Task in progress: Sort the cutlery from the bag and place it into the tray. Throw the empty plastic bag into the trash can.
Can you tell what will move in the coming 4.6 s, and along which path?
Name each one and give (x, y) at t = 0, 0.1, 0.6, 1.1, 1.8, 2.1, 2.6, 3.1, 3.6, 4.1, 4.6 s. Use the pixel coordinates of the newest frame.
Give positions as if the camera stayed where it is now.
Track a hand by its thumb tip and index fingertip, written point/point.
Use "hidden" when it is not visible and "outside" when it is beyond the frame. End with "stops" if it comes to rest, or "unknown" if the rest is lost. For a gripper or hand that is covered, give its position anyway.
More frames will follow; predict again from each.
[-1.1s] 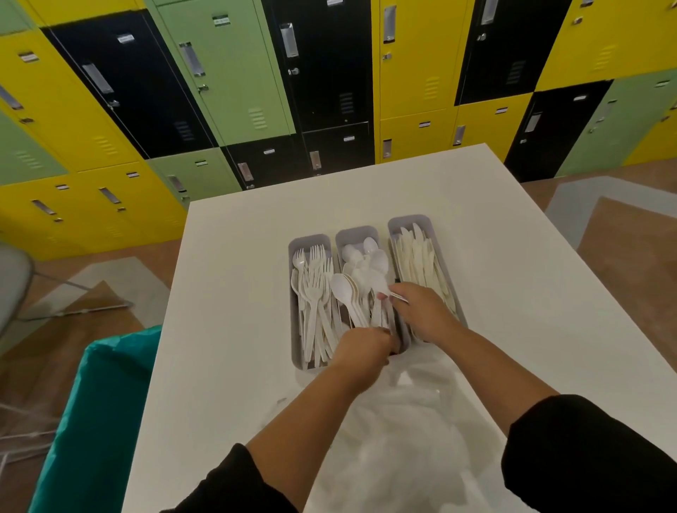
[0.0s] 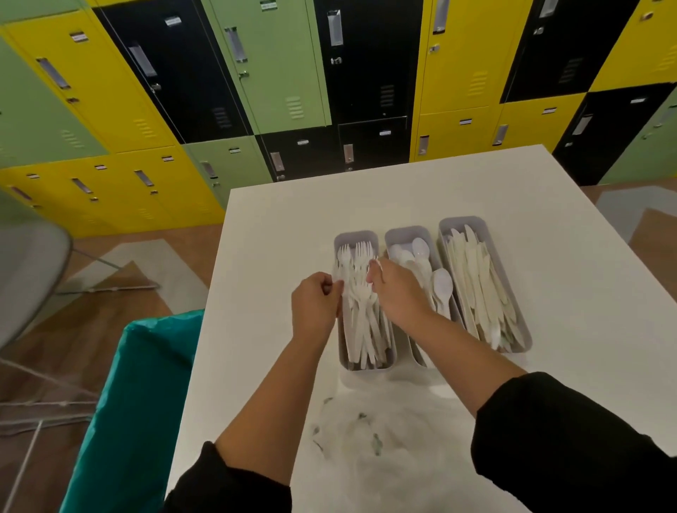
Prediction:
translucent white plastic bag: (391, 444) (391, 444) (391, 444) (391, 444) (391, 444) (436, 502) (398, 443) (377, 417) (270, 417) (146, 456) (144, 500)
left hand: (336, 280)/(338, 293) (345, 292)/(345, 302) (365, 309)/(370, 292) (441, 361)/(440, 313) (477, 425)/(457, 339) outside/(426, 430) (384, 425)/(391, 427) (360, 368)/(389, 354) (247, 406)/(228, 364) (144, 466)/(133, 458) (118, 453)/(96, 469)
right hand: (371, 259)/(368, 279) (366, 272)/(369, 284) (461, 294)/(458, 273) (498, 323)/(488, 283) (442, 373)/(435, 307) (431, 478)/(410, 385) (417, 447)/(396, 411) (382, 385)/(369, 347) (281, 385)/(274, 364) (154, 446)/(145, 423) (110, 445)/(142, 421)

